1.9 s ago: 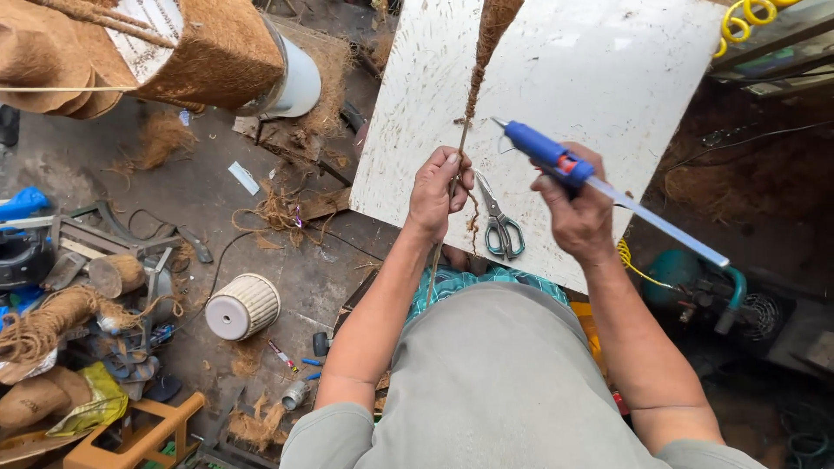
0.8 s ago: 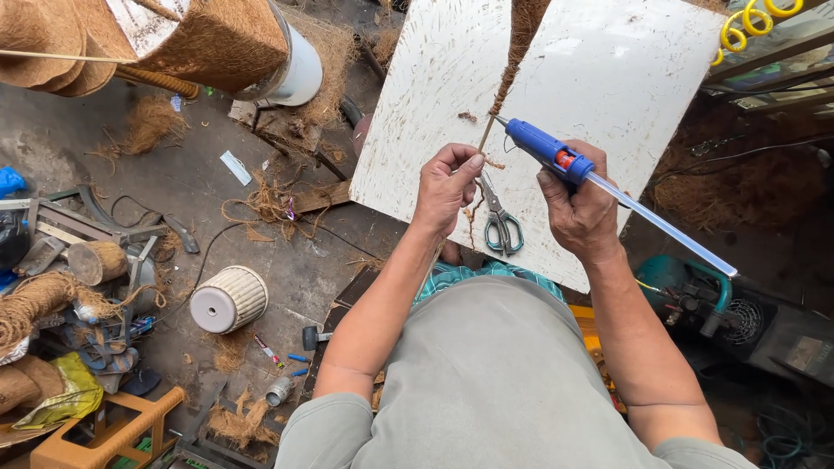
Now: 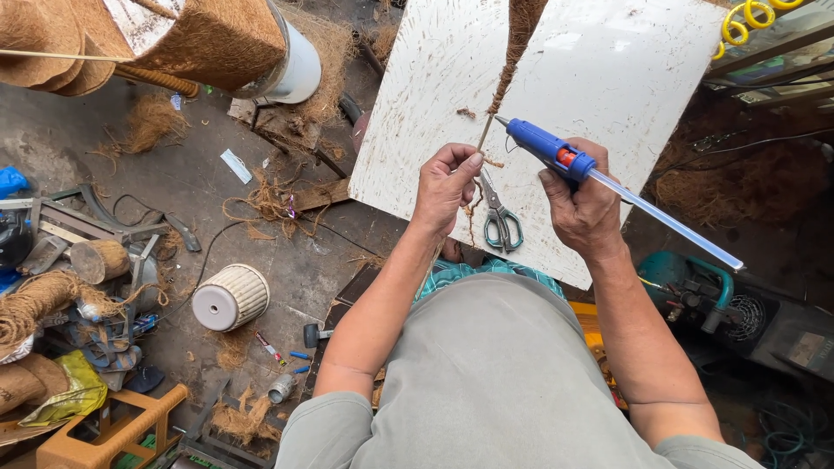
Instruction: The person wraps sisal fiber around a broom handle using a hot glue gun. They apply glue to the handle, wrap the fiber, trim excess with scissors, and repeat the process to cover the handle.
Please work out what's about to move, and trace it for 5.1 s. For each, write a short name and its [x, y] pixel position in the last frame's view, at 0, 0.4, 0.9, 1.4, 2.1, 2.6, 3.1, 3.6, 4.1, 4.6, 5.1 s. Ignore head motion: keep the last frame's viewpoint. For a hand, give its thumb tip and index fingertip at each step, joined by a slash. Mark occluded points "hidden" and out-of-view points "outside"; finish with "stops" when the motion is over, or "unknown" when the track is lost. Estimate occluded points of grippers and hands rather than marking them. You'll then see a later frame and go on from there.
blue hot glue gun: [553, 151] [549, 151] [585, 116] [585, 125] [580, 130] stops
stick with brown fiber cone head: [500, 91] [501, 90] [460, 86] [436, 109] [460, 103] [393, 122] [383, 134] [377, 140] [380, 139] [396, 138] [398, 151]
short piece of brown twine: [476, 197] [476, 198] [456, 193] [445, 204] [450, 207] [440, 218] [409, 222] [408, 224] [417, 220] [428, 220] [434, 230]
left hand: [480, 154]/[475, 153] [478, 154]/[478, 155] [445, 154]/[448, 152] [430, 175]/[429, 172] [444, 173]/[445, 169] [387, 183]/[394, 179] [376, 200]/[371, 167] [374, 206]/[366, 179] [373, 205]/[359, 171] [390, 201]/[371, 166] [393, 185]/[405, 205]
right hand: [547, 167]/[566, 146] [544, 166]/[562, 146] [582, 136]/[594, 110] [574, 147]/[602, 114] [459, 186]/[462, 163] [437, 158]/[432, 160] [390, 164]/[390, 163] [390, 169]/[389, 167] [389, 165]/[387, 150] [404, 161]/[400, 151] [409, 173]/[407, 166]

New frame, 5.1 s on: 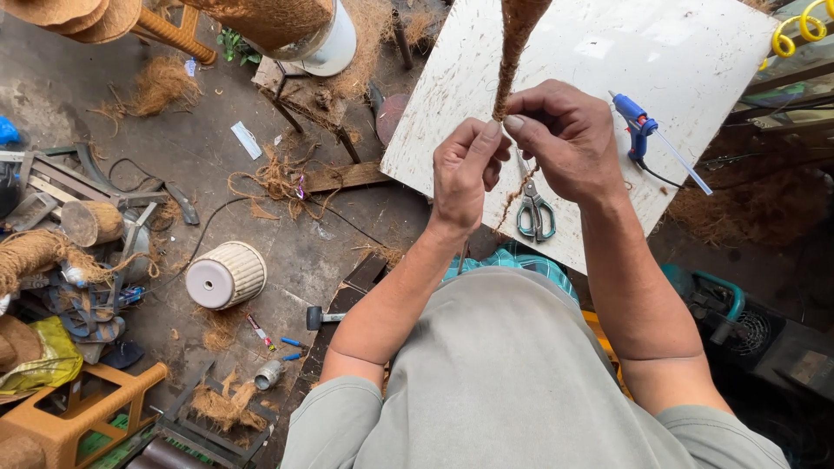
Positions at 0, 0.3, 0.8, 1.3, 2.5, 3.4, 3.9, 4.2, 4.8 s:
stick with brown fiber cone head: [503, 91] [513, 94] [518, 96] [526, 98] [550, 93] [560, 94] [564, 91] [559, 95] [566, 98]
short piece of brown twine: [525, 181] [533, 182] [531, 186] [530, 186] [552, 176] [550, 179] [550, 181] [545, 183] [545, 188]
left hand: [493, 128]/[498, 152] [497, 130]/[517, 160] [500, 133]/[509, 170] [510, 132]/[524, 168] [515, 122]/[544, 149] [537, 121]/[549, 154] [543, 138]/[541, 115] [535, 141]/[519, 109] [543, 132]/[539, 123]
right hand: [509, 117]/[507, 110] [521, 121]/[514, 118] [518, 125]/[514, 120] [522, 123]/[523, 119] [547, 124]/[540, 119] [547, 119]/[551, 128] [552, 116]/[555, 123] [551, 121]/[553, 126] [555, 127]/[558, 131]

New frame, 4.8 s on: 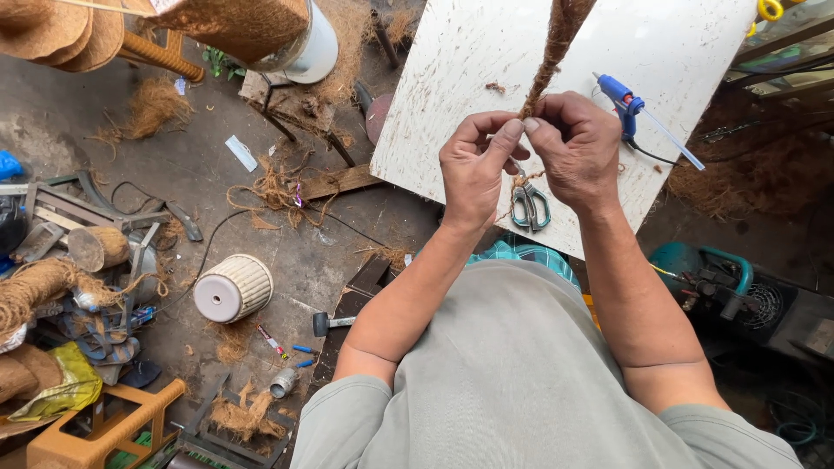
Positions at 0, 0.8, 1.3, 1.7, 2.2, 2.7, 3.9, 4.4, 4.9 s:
stick with brown fiber cone head: [538, 86] [520, 80] [522, 84] [527, 84] [547, 87] [548, 100] [538, 115] [530, 122] [536, 125]
short piece of brown twine: [526, 179] [527, 188] [521, 186] [522, 187] [528, 187] [529, 189] [516, 197] [509, 202] [511, 201]
left hand: [517, 122]/[514, 114] [497, 101]/[506, 106] [498, 104]/[498, 111] [505, 111]/[502, 126] [521, 138]/[515, 137] [512, 146]/[519, 151] [496, 165]/[504, 167] [490, 166]/[492, 168] [491, 172]/[504, 174]
right hand: [531, 116]/[534, 121] [521, 116]/[516, 100] [511, 117]/[513, 109] [514, 117]/[520, 110] [527, 117]/[528, 114] [528, 129]/[519, 112] [503, 147]/[511, 135] [498, 157]/[505, 145] [502, 166]/[534, 157]

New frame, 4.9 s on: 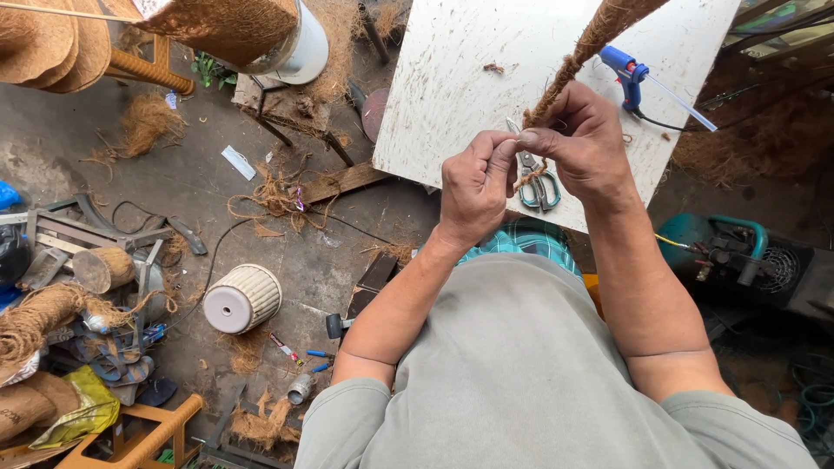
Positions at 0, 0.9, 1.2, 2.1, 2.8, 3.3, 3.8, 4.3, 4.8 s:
stick with brown fiber cone head: [553, 91] [511, 75] [516, 81] [519, 92] [514, 95] [534, 104] [508, 103] stops
short piece of brown twine: [530, 175] [513, 179] [511, 183] [509, 182] [506, 182] [506, 183] [504, 188] [498, 193] [504, 182]
left hand: [510, 144]/[523, 145] [490, 140]/[489, 144] [489, 148]/[497, 153] [484, 151]/[493, 163] [489, 154]/[491, 159] [491, 157]/[492, 154] [472, 154]/[487, 172] [477, 140]/[480, 177] [479, 152]/[484, 169]
right hand: [518, 138]/[551, 126] [509, 120]/[505, 95] [504, 122]/[489, 103] [497, 132]/[495, 122] [492, 142]/[511, 127] [490, 143]/[505, 134] [483, 141]/[479, 143] [481, 143]/[480, 159] [486, 127]/[499, 143]

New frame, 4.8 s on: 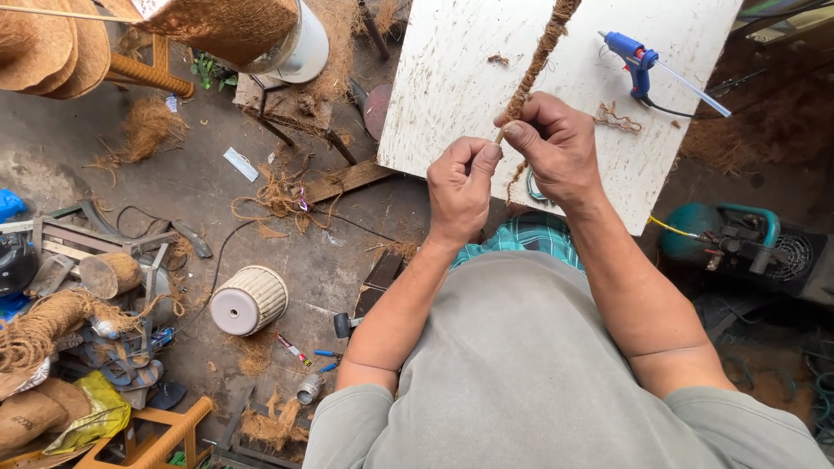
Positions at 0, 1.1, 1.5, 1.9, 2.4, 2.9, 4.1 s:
stick with brown fiber cone head: [525, 86] [538, 90] [538, 90] [539, 83] [527, 65] [527, 73] [581, 90]
short piece of brown twine: [519, 172] [523, 174] [523, 174] [517, 176] [499, 166] [501, 172] [561, 211]
left hand: [493, 141]/[497, 158] [504, 158]/[502, 149] [496, 153]/[505, 162] [490, 153]/[494, 161] [480, 154]/[476, 155] [479, 164]/[479, 170] [531, 223]/[531, 218]
right hand: [498, 115]/[512, 132] [499, 133]/[511, 126] [503, 131]/[506, 124] [504, 122]/[500, 105] [490, 111]/[494, 96] [488, 121]/[494, 111] [571, 154]/[535, 130]

